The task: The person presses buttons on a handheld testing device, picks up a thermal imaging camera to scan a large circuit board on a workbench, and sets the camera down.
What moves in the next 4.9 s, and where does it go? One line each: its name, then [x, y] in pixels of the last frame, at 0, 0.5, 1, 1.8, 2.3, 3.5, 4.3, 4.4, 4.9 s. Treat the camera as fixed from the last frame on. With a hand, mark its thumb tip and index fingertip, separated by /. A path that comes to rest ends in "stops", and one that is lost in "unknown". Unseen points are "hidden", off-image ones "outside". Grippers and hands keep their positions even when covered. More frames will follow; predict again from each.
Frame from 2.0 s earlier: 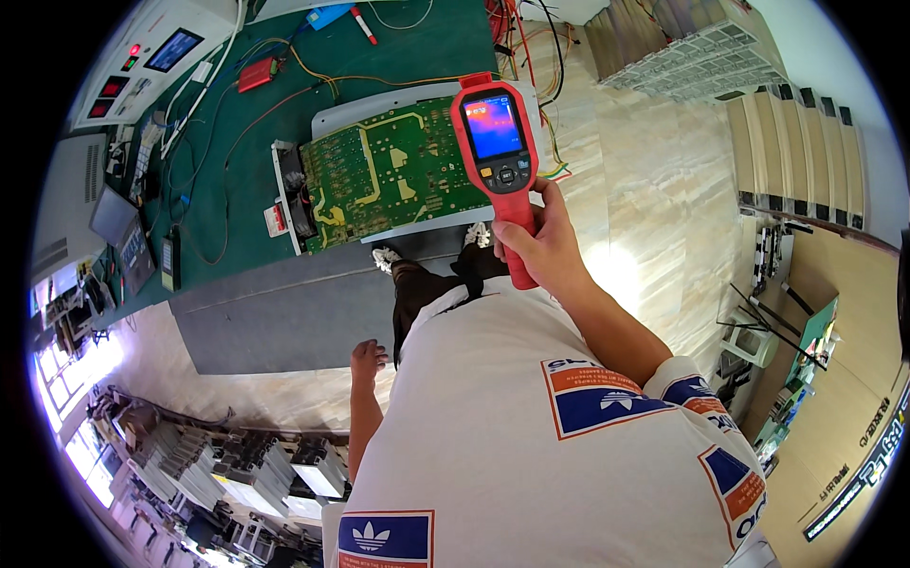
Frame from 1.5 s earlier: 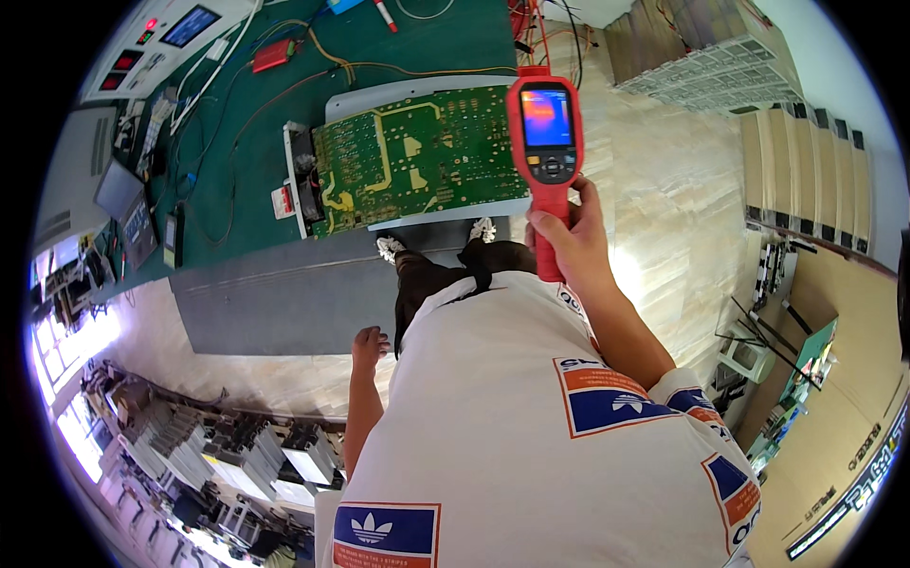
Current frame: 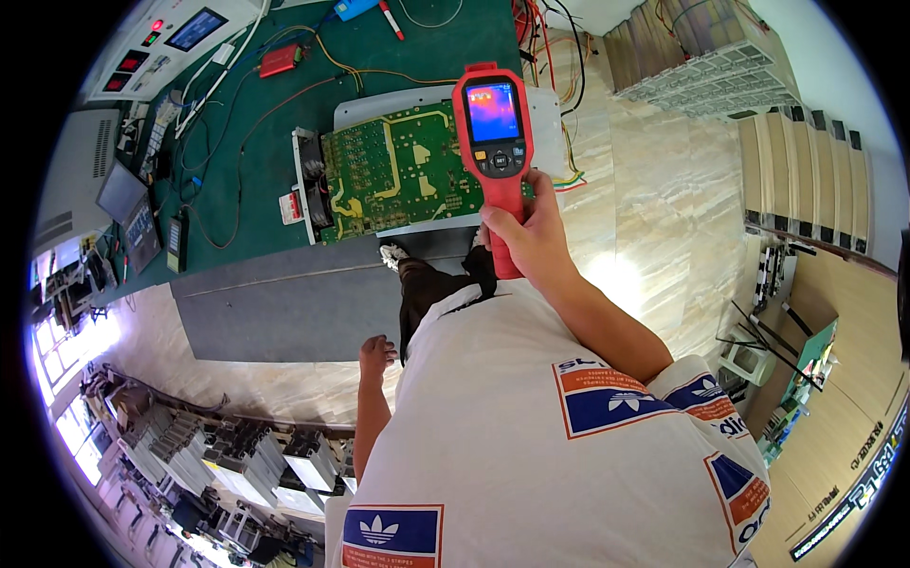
red thermal imaging camera: [498, 159] [501, 133] [521, 131] [485, 147] [483, 150] [492, 242] [519, 242] stops
left hand: [382, 338]/[387, 337] [384, 337]/[390, 337] [379, 334]/[385, 335] [361, 326]/[364, 327] [359, 327]/[365, 328] [342, 330]/[346, 330] [341, 332]/[346, 332] stops
right hand: [485, 213]/[507, 177] [486, 183]/[509, 152] [500, 179]/[524, 151] [471, 199]/[498, 167] [468, 202]/[495, 169] [479, 290]/[501, 256] [503, 290]/[525, 253] [506, 288]/[529, 253] [511, 288]/[532, 250]

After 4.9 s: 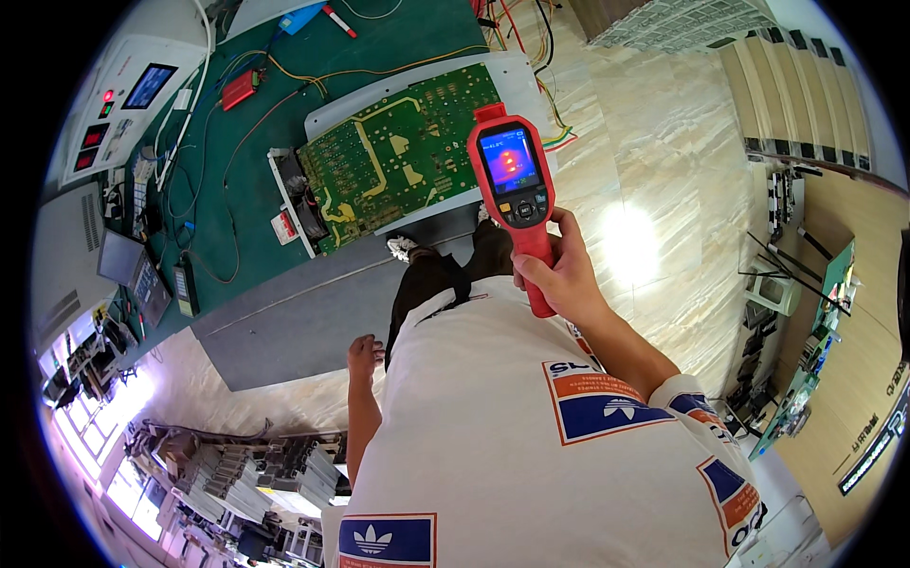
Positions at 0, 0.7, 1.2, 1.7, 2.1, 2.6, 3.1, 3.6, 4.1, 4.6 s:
red thermal imaging camera: [522, 206] [530, 202] [508, 212] [471, 226] [463, 230] [457, 232] [459, 229] [456, 213] [442, 194] [264, 334]
left hand: [369, 336]/[375, 335] [373, 336]/[379, 335] [375, 334]/[381, 333] [365, 341]/[370, 340] [355, 337]/[360, 336] [347, 337]/[353, 336] [347, 334]/[352, 333] [351, 336]/[357, 335] [370, 362]/[375, 358] [371, 405]/[375, 401]
right hand: [517, 261]/[533, 217] [524, 254]/[539, 212] [509, 268]/[522, 222] [476, 283]/[486, 233] [464, 286]/[478, 238] [456, 288]/[471, 240] [456, 284]/[473, 236] [455, 269]/[471, 221] [452, 247]/[460, 201] [283, 371]/[279, 330]

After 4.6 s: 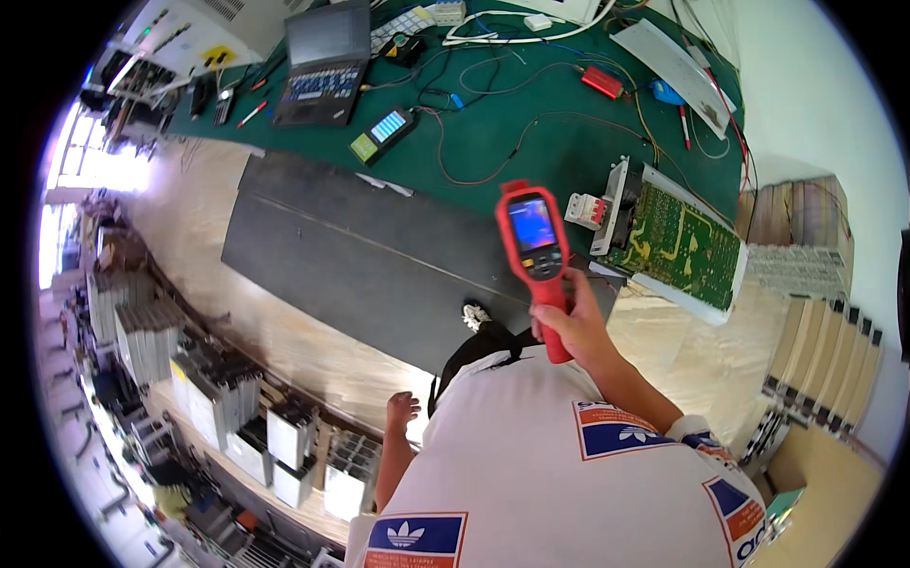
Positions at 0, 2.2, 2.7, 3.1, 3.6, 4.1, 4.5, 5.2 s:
red thermal imaging camera: [540, 263] [306, 127] [237, 145] [221, 165] [235, 151] [290, 92] outside [288, 5]
thin black USB cable: hidden hidden [358, 9] [353, 4] outside outside [331, 8] [268, 71]
left hand: [408, 395]/[412, 394] [269, 59]/[282, 61] [353, 0]/[364, 9] outside outside outside outside [283, 36]/[290, 33]
right hand: [537, 308]/[548, 273] [283, 149]/[294, 132] [228, 151]/[232, 150] [215, 165]/[221, 164] [222, 156]/[232, 147] [262, 101]/[294, 87] outside [260, 35]/[286, 19]

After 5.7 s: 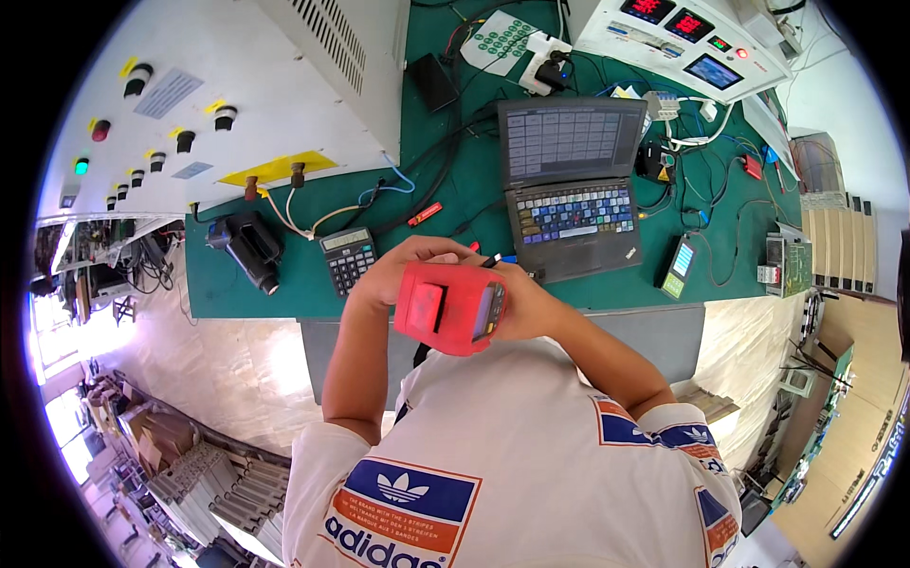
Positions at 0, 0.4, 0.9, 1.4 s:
red thermal imaging camera: [452, 307] [439, 324] [472, 320] [555, 295]
thin black USB cable: [472, 224] [464, 232] [447, 252] [448, 241]
left hand: [462, 263]/[476, 264] [468, 276]/[484, 270] [413, 210]/[430, 213] [469, 298]/[483, 297]
right hand: [467, 339]/[455, 292] [470, 344]/[452, 304] [500, 334]/[492, 291] [596, 318]/[585, 284]

